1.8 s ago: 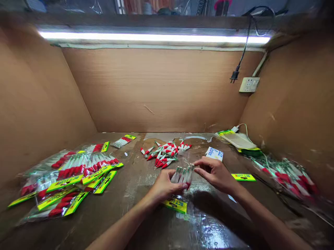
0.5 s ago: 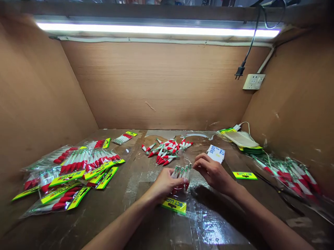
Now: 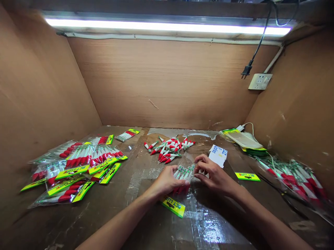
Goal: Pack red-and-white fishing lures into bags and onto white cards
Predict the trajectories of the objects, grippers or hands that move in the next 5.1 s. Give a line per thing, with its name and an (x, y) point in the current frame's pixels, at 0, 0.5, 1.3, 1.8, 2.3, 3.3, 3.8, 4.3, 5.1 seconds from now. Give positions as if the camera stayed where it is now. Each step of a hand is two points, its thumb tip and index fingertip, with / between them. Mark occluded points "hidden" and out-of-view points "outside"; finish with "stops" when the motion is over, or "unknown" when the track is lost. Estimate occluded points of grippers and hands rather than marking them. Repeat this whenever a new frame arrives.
clear bag of lures with yellow header: (180, 187) (179, 187) (181, 191) (179, 193) (179, 189) (179, 191) (179, 188) (185, 176) (185, 189)
left hand: (192, 183)/(185, 177) (192, 183)/(185, 182) (191, 187)/(186, 179) (190, 188)/(190, 181) (190, 184)/(187, 169) (191, 186)/(186, 167) (190, 181)/(185, 165) (192, 174)/(186, 163) (183, 164)/(184, 165)
right hand: (197, 175)/(197, 174) (199, 171)/(198, 172) (199, 171)/(201, 172) (199, 173)/(201, 174) (198, 172)/(200, 173) (197, 174)/(194, 171) (198, 171)/(193, 162) (191, 174)/(192, 174) (189, 177)/(189, 179)

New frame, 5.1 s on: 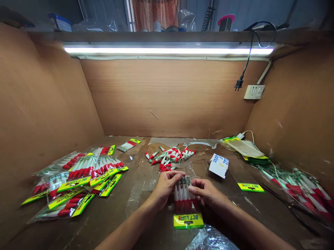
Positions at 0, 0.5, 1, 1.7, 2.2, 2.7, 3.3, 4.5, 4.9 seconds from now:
clear bag of lures with yellow header: (186, 201) (190, 205) (190, 211) (195, 227) (192, 227) (189, 205) (190, 205) (191, 216) (189, 215)
left hand: (184, 174)/(185, 175) (187, 176)/(190, 178) (187, 178)/(189, 179) (192, 191)/(197, 195) (189, 189)/(187, 199) (183, 173)/(185, 170) (188, 178)/(186, 169) (192, 189)/(188, 182) (191, 196)/(188, 184)
right hand: (190, 188)/(190, 191) (195, 177)/(198, 184) (190, 178)/(183, 171) (204, 164)/(201, 164) (192, 183)/(191, 188) (250, 141)/(248, 141) (192, 179)/(195, 185) (193, 185)/(192, 187) (193, 188)/(193, 189)

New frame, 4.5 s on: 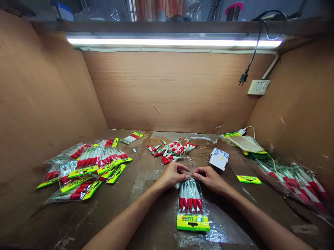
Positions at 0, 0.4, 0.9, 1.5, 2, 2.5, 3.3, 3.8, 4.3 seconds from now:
clear bag of lures with yellow header: (191, 201) (190, 201) (189, 203) (189, 207) (150, 161) (112, 144) stops
white card holder with blue lettering: (219, 159) (219, 159) (219, 159) (219, 159) (209, 161) (179, 187) (181, 188) (180, 179) (177, 182)
red-and-white fishing lure: hidden hidden hidden hidden hidden hidden (204, 180) (204, 180) (183, 188)
red-and-white fishing lure: hidden hidden hidden hidden hidden hidden (204, 162) (191, 169) hidden
left hand: (192, 178)/(189, 172) (192, 184)/(189, 174) (188, 193)/(189, 182) (187, 185)/(186, 167) (150, 149)/(144, 144) (177, 193)/(176, 169) (177, 203)/(179, 176) (176, 193)/(176, 167) (173, 198)/(181, 170)
right hand: (193, 174)/(192, 177) (193, 178)/(193, 179) (198, 186)/(191, 185) (215, 189)/(202, 184) (219, 157)/(218, 153) (183, 159)/(182, 159) (205, 157)/(207, 158) (202, 169)/(199, 167) (184, 190)/(181, 189)

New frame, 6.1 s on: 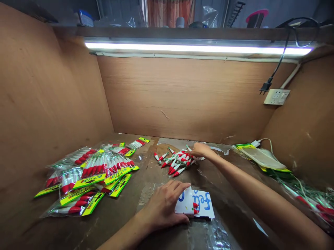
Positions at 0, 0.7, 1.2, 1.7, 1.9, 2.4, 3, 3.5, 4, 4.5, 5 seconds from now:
white card holder with blue lettering: (192, 203) (187, 200) (189, 204) (189, 205) (189, 206) (194, 205) (192, 205) (189, 203) (193, 201) (203, 208) (204, 208)
red-and-white fishing lure: (195, 211) (192, 208) (196, 214) (194, 215) (196, 217) (194, 213) (195, 215) (195, 214) (200, 213) (203, 219) (205, 219)
red-and-white fishing lure: (194, 206) (192, 203) (195, 209) (193, 210) (195, 210) (194, 208) (194, 209) (194, 209) (199, 206) (203, 212) (205, 213)
red-and-white fishing lure: (190, 151) (193, 194) (194, 202) (193, 203) (194, 203) (194, 202) (194, 203) (194, 203) (199, 200) (203, 205) (204, 207)
red-and-white fishing lure: hidden hidden hidden hidden (198, 151) (202, 188) (193, 197) (193, 197) (198, 194) (201, 200) (203, 201)
red-and-white fishing lure: hidden hidden hidden hidden hidden hidden hidden (191, 155) (209, 171) (200, 194) (202, 195)
left hand: (187, 227)/(191, 187) (184, 219)/(186, 183) (188, 225)/(189, 185) (186, 228)/(190, 186) (186, 228)/(190, 186) (185, 220)/(189, 185) (185, 224)/(189, 185) (182, 229)/(189, 184) (185, 224)/(187, 182) (188, 228)/(191, 188) (187, 228)/(195, 195)
right hand: (192, 154)/(195, 154) (198, 196)/(198, 196) (196, 162)/(197, 166) (195, 158)/(193, 153) (201, 153)/(193, 144) (211, 185)/(204, 182) (200, 164)/(198, 165) (196, 153)/(196, 154) (214, 169)/(216, 168) (202, 196)/(202, 196) (209, 197)/(204, 193)

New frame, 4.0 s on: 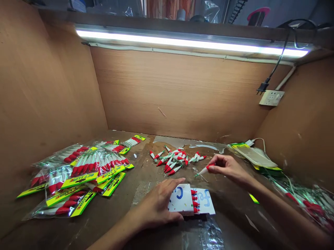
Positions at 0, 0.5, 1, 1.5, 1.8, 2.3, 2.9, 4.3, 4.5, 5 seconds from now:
white card holder with blue lettering: (189, 201) (199, 207) (200, 208) (200, 208) (203, 209) (197, 223) (197, 223) (217, 210) (223, 215) (212, 216)
empty clear bag with yellow header: (253, 197) (253, 197) (253, 197) (253, 197) (239, 200) (211, 207) (164, 217) (166, 193) (167, 192) (168, 196)
red-and-white fishing lure: (195, 211) (199, 217) (201, 217) (202, 217) (205, 217) hidden hidden hidden hidden hidden
red-and-white fishing lure: (195, 205) (198, 210) (200, 211) (202, 211) (204, 211) hidden hidden hidden hidden hidden
red-and-white fishing lure: (194, 199) (198, 204) (199, 205) (201, 205) (203, 205) hidden hidden hidden hidden hidden
red-and-white fishing lure: (193, 192) (197, 198) (198, 199) (200, 200) (201, 199) hidden hidden hidden hidden hidden
red-and-white fishing lure: (205, 169) (195, 192) (198, 194) (199, 193) (200, 193) hidden hidden hidden hidden hidden
left hand: (179, 223)/(183, 180) (183, 226)/(187, 186) (182, 226)/(191, 194) (185, 226)/(192, 193) (190, 229)/(192, 192) (189, 190)/(185, 182) (180, 187)/(176, 190) (177, 197)/(184, 195) (179, 199)/(184, 198) (188, 228)/(191, 200)
right hand: (210, 167)/(211, 167) (197, 194)/(197, 194) (204, 196)/(199, 191) (200, 195)/(195, 190) (245, 182)/(246, 185) (192, 209)/(189, 208) (187, 183)/(183, 170) (229, 226)/(228, 213) (232, 228)/(233, 215) (226, 234)/(222, 216)

